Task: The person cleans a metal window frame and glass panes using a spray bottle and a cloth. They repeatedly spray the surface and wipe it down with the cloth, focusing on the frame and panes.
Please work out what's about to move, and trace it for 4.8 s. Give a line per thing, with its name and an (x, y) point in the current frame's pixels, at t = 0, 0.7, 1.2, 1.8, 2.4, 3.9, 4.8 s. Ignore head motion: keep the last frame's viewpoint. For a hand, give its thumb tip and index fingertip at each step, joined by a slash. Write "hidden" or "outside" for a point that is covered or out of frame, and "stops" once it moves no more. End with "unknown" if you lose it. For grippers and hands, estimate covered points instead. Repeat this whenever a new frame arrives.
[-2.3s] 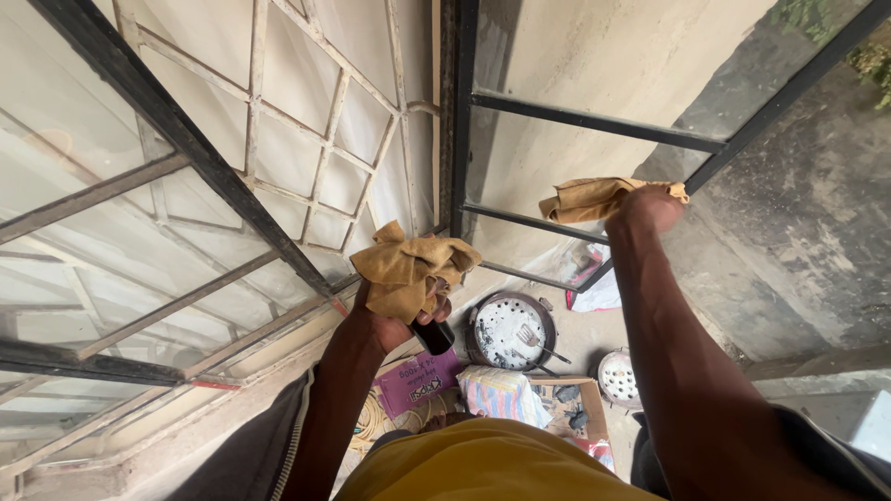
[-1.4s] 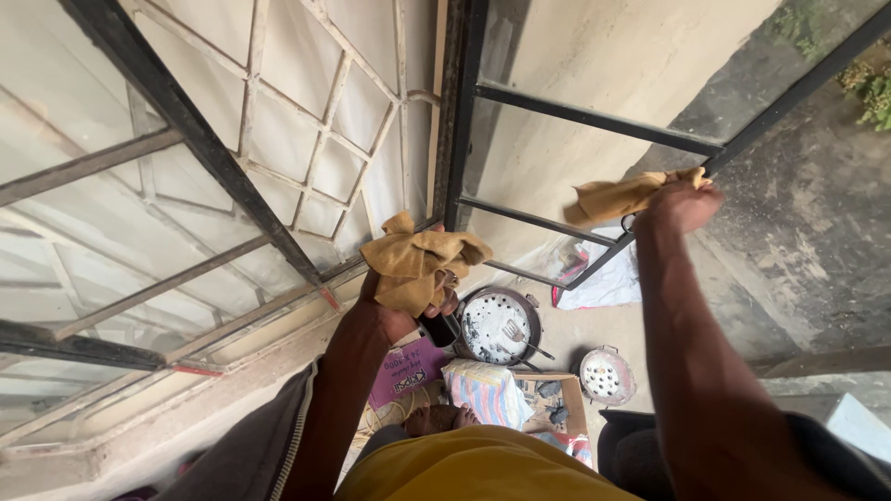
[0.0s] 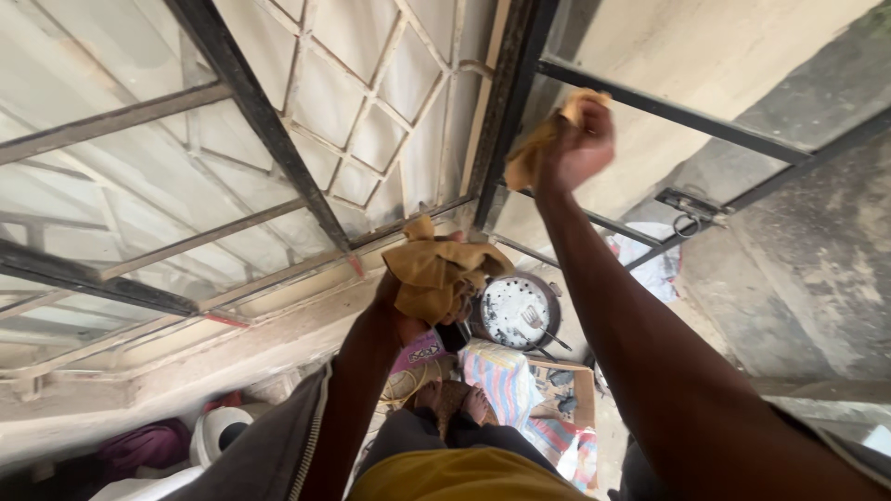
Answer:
tan cleaning cloth: (546, 136) (522, 124) (504, 186) (503, 193) (617, 235) (557, 183) (575, 204)
tan cleaning cloth: (437, 273) (434, 275) (433, 285) (455, 283) (461, 278) (514, 282) (507, 285)
dark spray bottle with white nozzle: (452, 333) (441, 331) (437, 338) (463, 332) (471, 330) (528, 332) (525, 338)
left hand: (427, 239)/(460, 238) (423, 244)/(451, 246) (439, 240)/(468, 249) (463, 266)/(485, 249) (468, 273)/(484, 240) (545, 238)/(580, 256) (541, 239)/(573, 260)
right hand: (564, 113)/(573, 108) (533, 123)/(531, 97) (518, 174)/(516, 161) (537, 183)/(540, 177) (561, 178)/(566, 173) (605, 197)/(607, 191) (624, 193)/(626, 189)

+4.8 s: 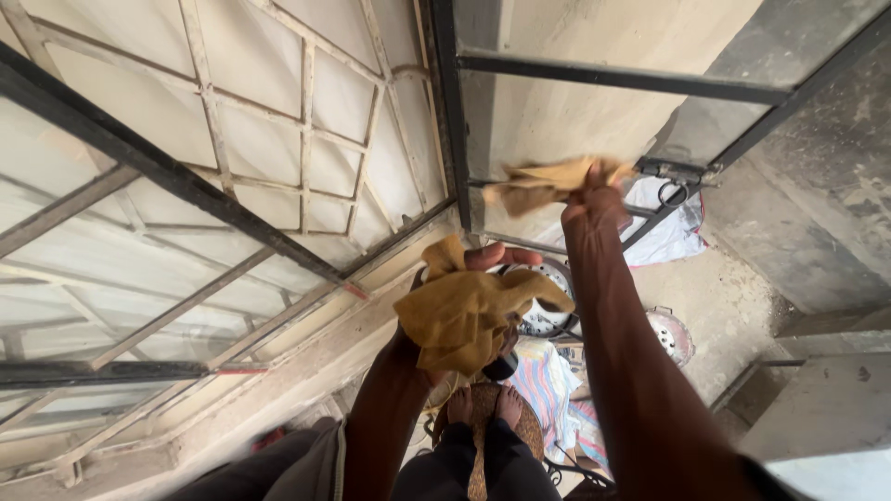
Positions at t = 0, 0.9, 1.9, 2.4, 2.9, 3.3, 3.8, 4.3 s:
tan cleaning cloth: (550, 181) (591, 195) (525, 190) (781, 252) (776, 213) (754, 206) (792, 223) (789, 316)
tan cleaning cloth: (468, 309) (463, 303) (433, 291) (461, 279) (470, 312) (471, 317) (529, 328) (497, 335)
dark spray bottle with white nozzle: (498, 366) (492, 356) (489, 349) (487, 345) (482, 371) (479, 390) hidden hidden
black metal-framed glass window sash: (606, 104) (606, 104) (606, 104) (606, 104) (632, 94) (627, 91) (616, 93) (539, 145)
left hand: (496, 248)/(536, 265) (480, 272)/(508, 245) (445, 243)/(485, 234) (452, 237)/(492, 215) (480, 265)/(519, 259) (489, 270)/(519, 262) (553, 279)/(570, 274) (510, 277)/(527, 282)
right hand: (600, 158)/(601, 152) (615, 168)/(622, 165) (539, 182)/(532, 174) outside/(876, 163) (833, 111)/(856, 72) (826, 122)/(862, 85) (835, 118)/(853, 87) (726, 233)/(721, 240)

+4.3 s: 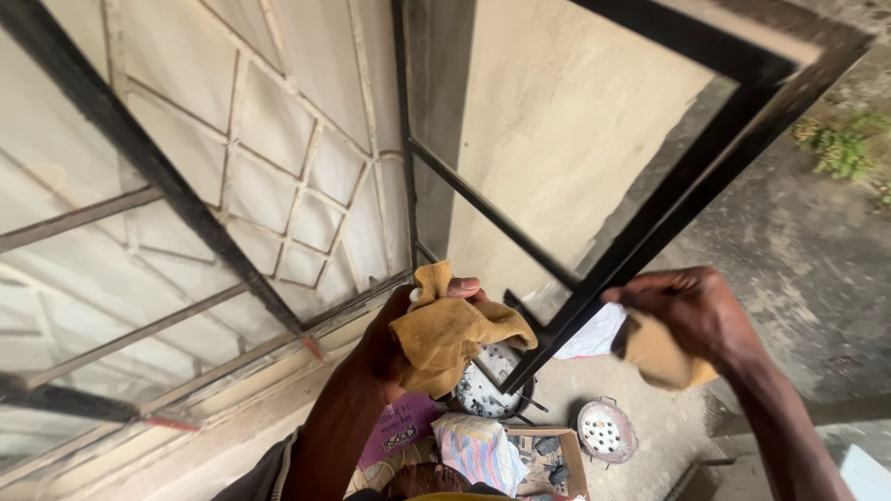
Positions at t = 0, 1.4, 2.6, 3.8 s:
tan cleaning cloth: (661, 354) (410, 394) (403, 340) (336, 313)
tan cleaning cloth: (451, 331) (172, 272) (296, 305) hidden
dark spray bottle with white nozzle: hidden (192, 336) (276, 361) (318, 366)
black metal-framed glass window sash: (498, 216) (287, 180) (269, 170) (269, 170)
left hand: (465, 286)/(477, 298) (136, 225)/(174, 230) (245, 306)/(273, 323) (293, 297)/(332, 312)
right hand: (620, 289)/(619, 296) (353, 351)/(375, 362) (388, 266)/(385, 276) (285, 244)/(317, 237)

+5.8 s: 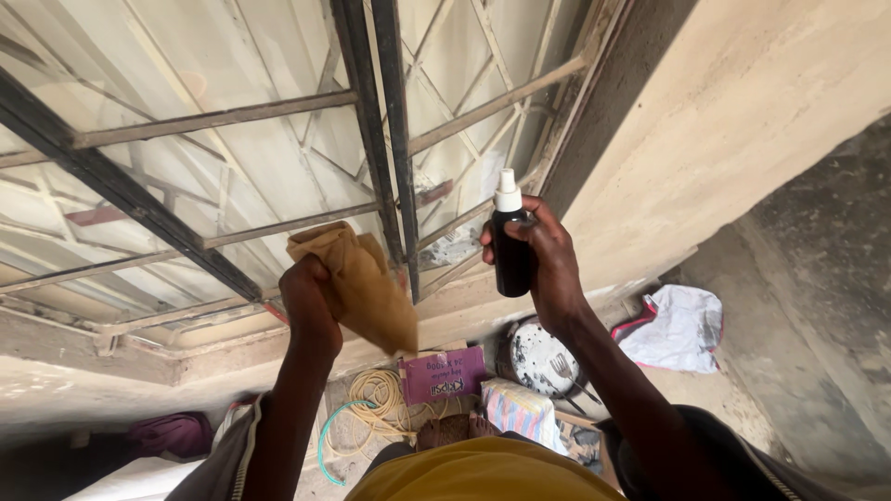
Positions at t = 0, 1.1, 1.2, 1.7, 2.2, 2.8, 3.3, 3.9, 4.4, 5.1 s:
tan cleaning cloth: (362, 285) (396, 130) (393, 121) (390, 117) (386, 123) (387, 157) (409, 370) (417, 386) (447, 359) (458, 367)
dark spray bottle with white nozzle: (511, 239) (539, 198) (536, 193) (535, 125) (542, 133) (523, 93) (513, 93) (496, 115) (499, 76) (454, 60)
black metal-framed glass window sash: (490, 111) (531, 75) (532, 73) (520, 80) stops
left hand: (319, 264)/(318, 272) (392, 31)/(374, 50) (388, 32)/(374, 43) (398, 38)/(387, 41) (386, 41)/(370, 62) (388, 68)/(369, 102) (408, 302)/(401, 305) (415, 322)/(409, 333) (450, 299)/(444, 309) (460, 316)/(453, 327)
right hand: (513, 229)/(498, 207) (567, 141)/(506, 166) (570, 132)/(509, 168) (582, 36)/(521, 106) (587, 49)/(540, 85) outside/(536, 27) (578, 2)/(504, 85) (528, 31)/(485, 62) outside/(487, 54) outside/(440, 48)

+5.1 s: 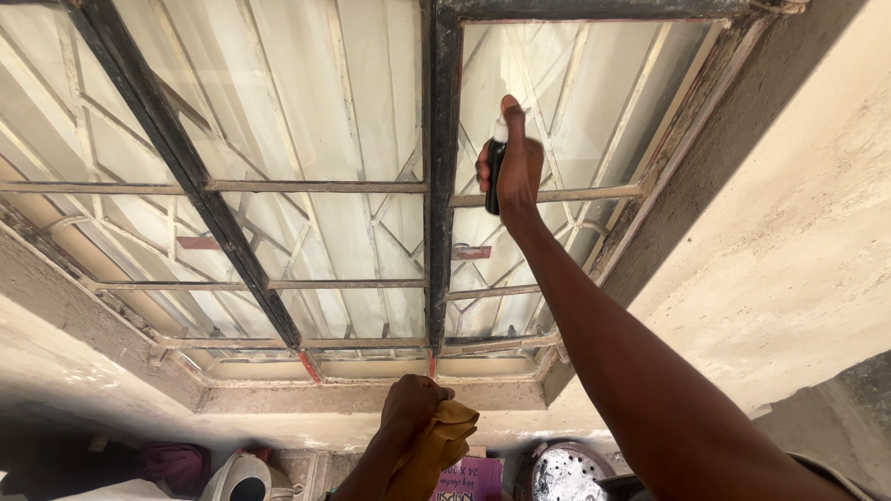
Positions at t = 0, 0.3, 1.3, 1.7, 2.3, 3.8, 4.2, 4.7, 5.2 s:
tan cleaning cloth: (437, 445) (432, 445) (425, 449) (429, 456) (427, 459) (415, 460) (426, 443) (436, 428) (455, 348)
dark spray bottle with white nozzle: (496, 170) (514, 223) (585, 169) (639, 166) (671, 146) (556, 235) (540, 258) (502, 317) (483, 251)
left hand: (451, 393)/(441, 402) (447, 391)/(439, 399) (439, 393)/(430, 401) (446, 404)/(436, 411) (446, 407)/(435, 417) (434, 402)/(424, 412) (445, 382)/(439, 392) (460, 365)/(457, 372) (497, 289)/(465, 269)
right hand: (516, 104)/(487, 158) (532, 165)/(508, 196) (625, 104)/(585, 152) (691, 111)/(640, 141) (731, 88)/(685, 101) (577, 181)/(552, 211) (558, 205)/(533, 250) (524, 267)/(500, 291) (501, 201)/(467, 227)

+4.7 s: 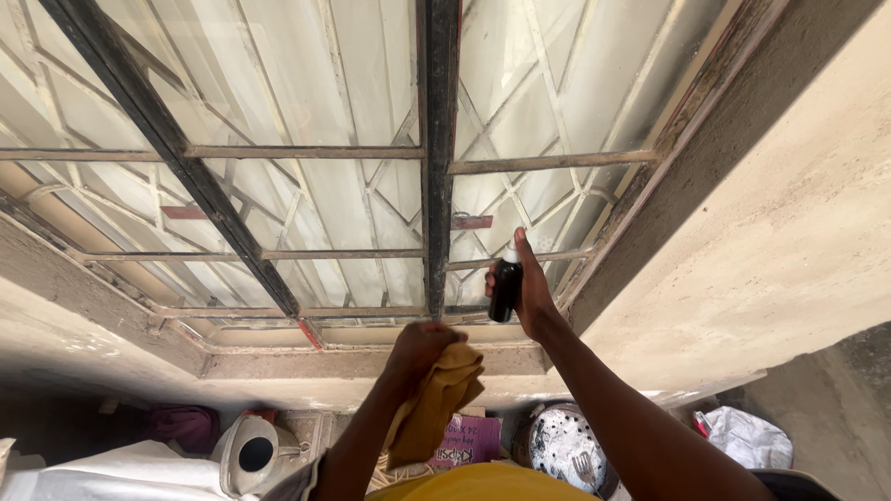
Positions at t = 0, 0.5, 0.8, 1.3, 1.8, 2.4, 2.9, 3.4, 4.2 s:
tan cleaning cloth: (440, 397) (455, 319) (435, 301) (438, 268) (455, 235) (563, 185) (576, 165) (607, 149) (594, 63)
tan cleaning cloth: hidden hidden hidden hidden (424, 282) (431, 285) (440, 287) (436, 290) (433, 298)
dark spray bottle with white nozzle: (504, 284) (478, 218) (457, 195) (401, 168) (355, 196) (379, 199) (396, 195) (391, 197) (391, 203)
left hand: (463, 334)/(460, 341) (495, 257)/(462, 237) (475, 236)/(461, 226) (433, 185)/(443, 196) (393, 187)/(407, 199) (413, 187)/(405, 223) (432, 197)/(450, 207) (428, 196)/(445, 209) (426, 205)/(443, 220)
right hand: (524, 232)/(501, 257) (495, 162)/(461, 193) (447, 168)/(440, 196) (477, 185)/(462, 193) (464, 217)/(457, 232) (624, 143)/(585, 127) (591, 154)/(596, 144) (653, 144)/(641, 117) (603, 30)/(608, 35)

